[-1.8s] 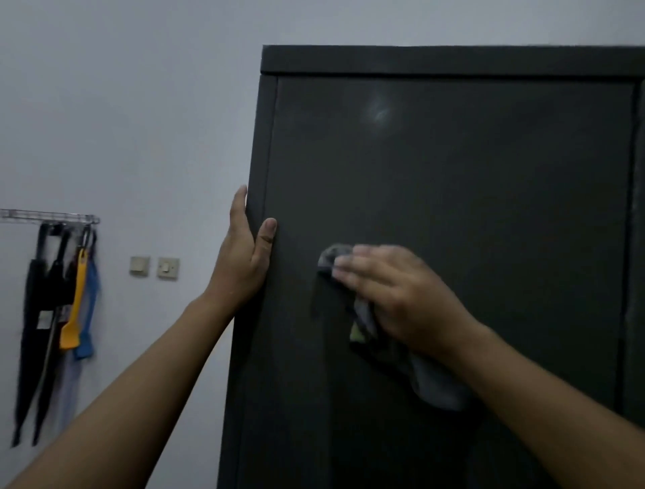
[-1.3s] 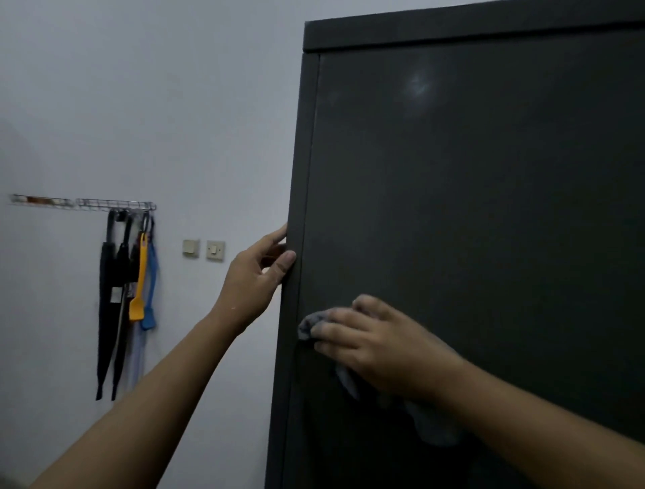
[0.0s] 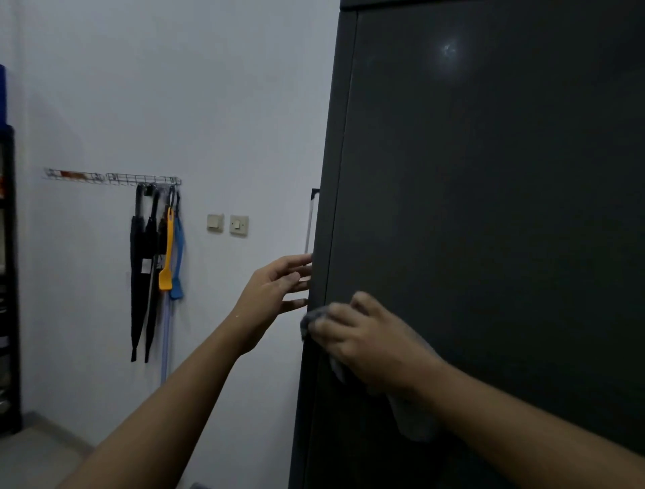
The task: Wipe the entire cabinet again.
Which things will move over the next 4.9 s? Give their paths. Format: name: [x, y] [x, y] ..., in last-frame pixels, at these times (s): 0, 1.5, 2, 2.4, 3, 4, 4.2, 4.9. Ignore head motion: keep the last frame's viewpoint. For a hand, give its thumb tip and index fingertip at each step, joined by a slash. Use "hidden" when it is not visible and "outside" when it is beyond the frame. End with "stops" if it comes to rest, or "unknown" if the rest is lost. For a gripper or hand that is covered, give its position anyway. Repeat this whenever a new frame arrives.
grey and green cleaning cloth: [368, 375] [391, 347] [474, 472] [607, 433] outside outside outside outside
left hand: [295, 271]/[314, 257] [311, 324]/[313, 295] [367, 327]/[361, 282] [418, 335]/[417, 292] outside outside outside outside
right hand: [347, 361]/[317, 329] [375, 325]/[343, 286] [460, 457]/[420, 417] [592, 377]/[565, 342] outside outside outside outside

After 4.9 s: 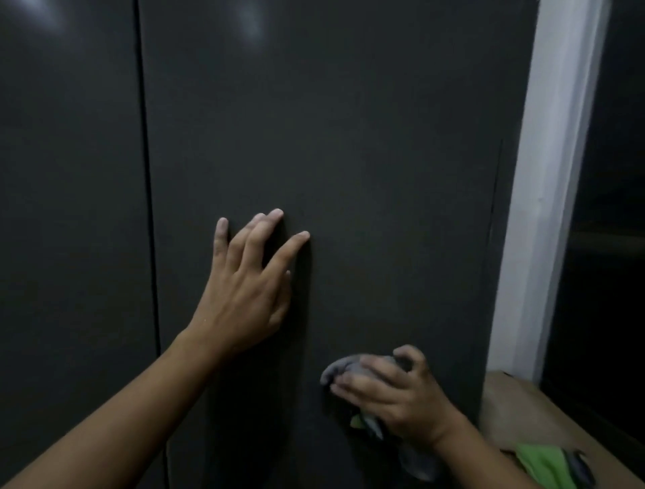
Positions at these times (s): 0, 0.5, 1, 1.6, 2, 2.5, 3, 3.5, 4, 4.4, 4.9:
grey and green cleaning cloth: [378, 415] [375, 340] [455, 324] [444, 380] [362, 308] [245, 422] outside [244, 391] [321, 404] [439, 341] [444, 421]
left hand: [286, 276]/[295, 232] [296, 279]/[301, 234] [300, 300]/[306, 252] [300, 305]/[307, 258] [282, 301]/[292, 263] [158, 345]/[185, 322] [52, 403]/[100, 367] [111, 412]/[155, 369] [288, 355]/[315, 311] [368, 352]/[386, 309] [394, 356]/[404, 311]
right hand: [363, 390]/[336, 375] [378, 300]/[367, 266] [457, 279]/[459, 254] [434, 351]/[418, 328] [362, 290]/[367, 234] [243, 389]/[226, 361] outside [240, 380]/[262, 328] [319, 381]/[313, 344] [450, 312]/[468, 268] [466, 383]/[495, 346]

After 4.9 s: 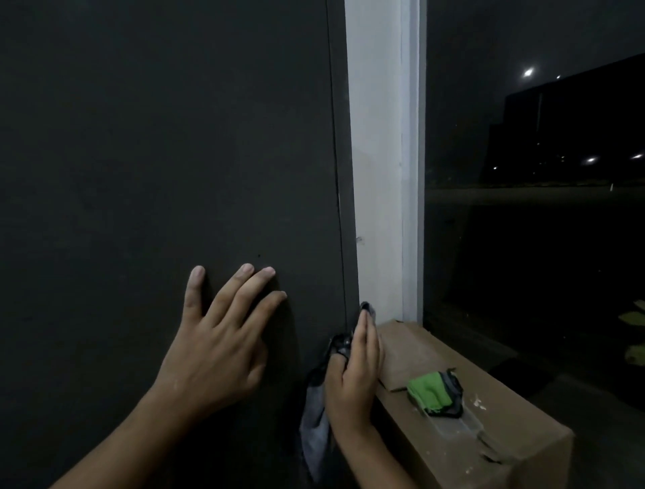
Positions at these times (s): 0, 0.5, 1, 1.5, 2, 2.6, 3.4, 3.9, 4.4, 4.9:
grey and green cleaning cloth: [324, 393] [323, 179] [307, 252] [217, 136] [199, 211] [108, 370] outside [137, 299] [143, 433] outside
left hand: [258, 347]/[267, 295] [260, 274]/[276, 228] [143, 162]/[160, 127] [16, 180]/[51, 133] outside outside outside outside outside outside
right hand: [341, 349]/[362, 306] [323, 113]/[328, 60] [296, 230]/[269, 196] [171, 64]/[174, 11] [173, 144]/[158, 99] [24, 417]/outside outside [131, 223]/[148, 175] [142, 388]/[117, 349] outside

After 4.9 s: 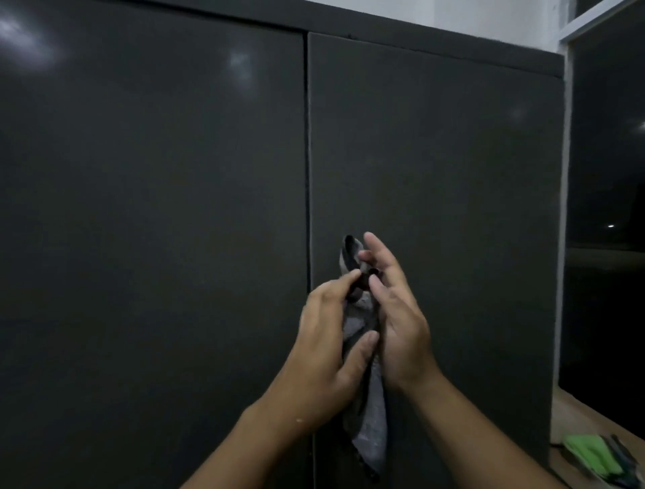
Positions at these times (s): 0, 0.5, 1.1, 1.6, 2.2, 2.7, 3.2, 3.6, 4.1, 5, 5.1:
grey and green cleaning cloth: [362, 343] [170, 251] [221, 299] [213, 295] [271, 324] [273, 287] [310, 304] [314, 353] [240, 298] outside outside
left hand: [377, 332]/[361, 268] [144, 243]/[162, 196] [259, 306]/[263, 285] [233, 260]/[237, 243] [293, 317]/[297, 301] [297, 249]/[295, 232] [331, 276]/[333, 254] [331, 357]/[343, 338] [248, 255]/[251, 231] outside outside
right hand: [368, 280]/[361, 240] [297, 261]/[272, 217] [306, 261]/[291, 217] [321, 318]/[309, 278] [334, 349]/[332, 306] [334, 359]/[330, 312] [365, 378]/[350, 335] [389, 385]/[373, 347] [333, 416]/[334, 365] outside outside

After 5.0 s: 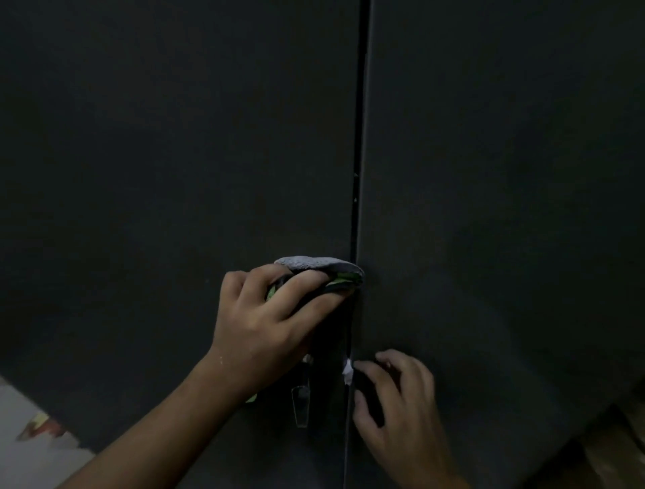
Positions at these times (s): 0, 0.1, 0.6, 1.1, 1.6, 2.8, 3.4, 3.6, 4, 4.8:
grey and green cleaning cloth: [307, 287] [304, 306] [291, 344] [173, 306] [199, 401] [236, 422] [220, 445] [259, 440] [305, 477] [321, 457]
left hand: [327, 298]/[336, 283] [322, 317]/[330, 302] [310, 343]/[325, 331] [157, 266]/[152, 226] [200, 408]/[216, 372] [236, 447]/[251, 426] [224, 438]/[227, 418] [268, 461]/[269, 439] outside/[318, 482] [316, 452]/[328, 434]
right hand: [362, 397]/[359, 365] [379, 384]/[376, 360] [384, 379]/[378, 354] [287, 410]/[280, 374] [298, 401]/[286, 367] [304, 400]/[310, 375] [294, 409]/[300, 396] [307, 445]/[319, 409] [325, 468]/[362, 436] outside/[348, 464]

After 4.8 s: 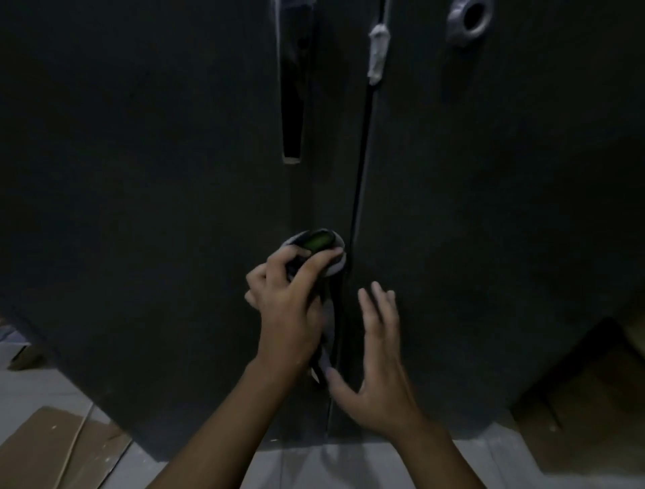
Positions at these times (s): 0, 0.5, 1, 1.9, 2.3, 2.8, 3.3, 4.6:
grey and green cleaning cloth: [319, 282] [429, 280] [387, 313] [535, 331] [468, 292] [576, 290] [470, 238] outside
left hand: [311, 282]/[331, 245] [448, 310]/[450, 259] [369, 299]/[388, 273] [408, 333]/[433, 285] [429, 314]/[447, 259] [413, 326]/[442, 262] [417, 302]/[431, 237] [454, 41]/outside
right hand: [324, 364]/[360, 285] [414, 311]/[450, 270] [376, 331]/[377, 304] [535, 322]/[574, 313] [459, 304]/[459, 279] [584, 274]/[629, 252] [487, 257]/[487, 223] outside

